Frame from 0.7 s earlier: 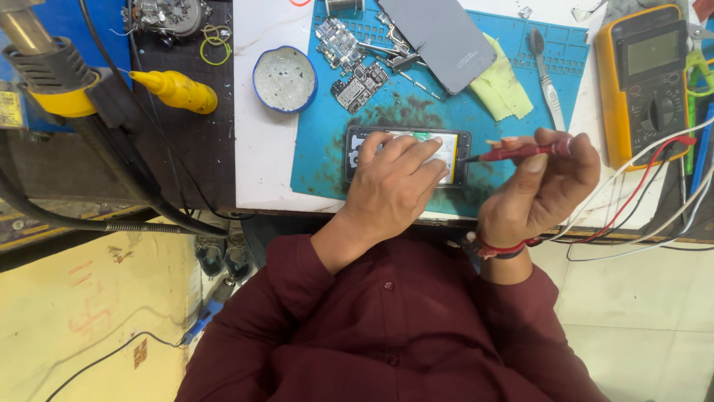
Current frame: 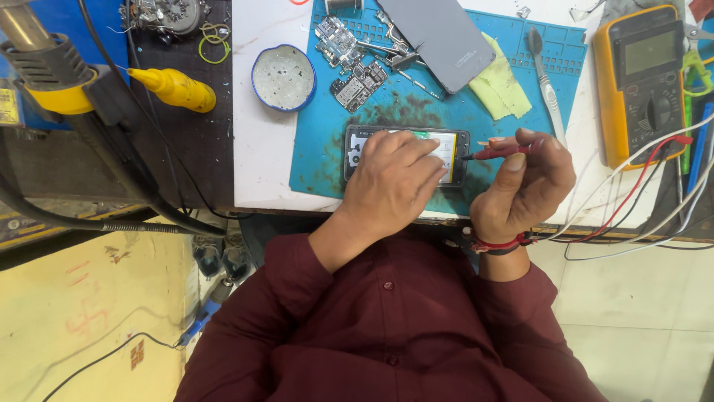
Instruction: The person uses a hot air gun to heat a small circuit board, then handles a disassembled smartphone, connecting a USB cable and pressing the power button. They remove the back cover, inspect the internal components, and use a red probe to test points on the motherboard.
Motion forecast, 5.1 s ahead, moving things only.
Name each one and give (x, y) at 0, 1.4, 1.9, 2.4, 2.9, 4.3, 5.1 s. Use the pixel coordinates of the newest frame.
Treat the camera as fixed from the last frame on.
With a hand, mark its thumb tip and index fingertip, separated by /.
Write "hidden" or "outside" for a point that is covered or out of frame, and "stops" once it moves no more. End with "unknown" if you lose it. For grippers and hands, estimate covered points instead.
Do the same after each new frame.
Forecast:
red precision screwdriver: (505, 151) (486, 150) (488, 150) (488, 148) (492, 148) (510, 169) (491, 169)
left hand: (441, 175)/(438, 165) (450, 200)/(438, 96) (384, 126)/(374, 77) (318, 106)/(367, 83) (451, 195)/(447, 149) (446, 185)/(444, 160) (447, 184)/(443, 160)
right hand: (515, 160)/(548, 142) (494, 155)/(508, 135) (503, 156)/(516, 134) (509, 154)/(525, 129) (511, 153)/(527, 129) (523, 176)/(557, 162) (491, 165)/(509, 160)

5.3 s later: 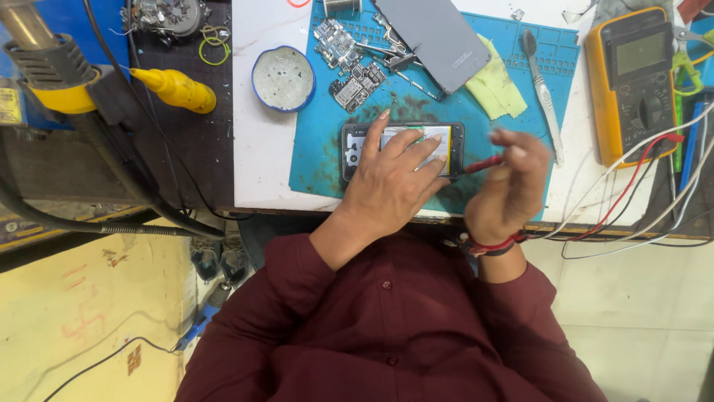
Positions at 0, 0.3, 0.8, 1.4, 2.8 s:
red precision screwdriver: (488, 163) (484, 161) (487, 154) (482, 166) (467, 124)
left hand: (444, 184)/(440, 161) (443, 185)/(441, 162) (443, 183)/(441, 159) (447, 184)/(442, 160) (449, 121)/(442, 116)
right hand: (489, 166)/(512, 151) (490, 165)/(504, 152) (487, 156)/(502, 141) (464, 179)/(485, 140) (461, 135)/(474, 115)

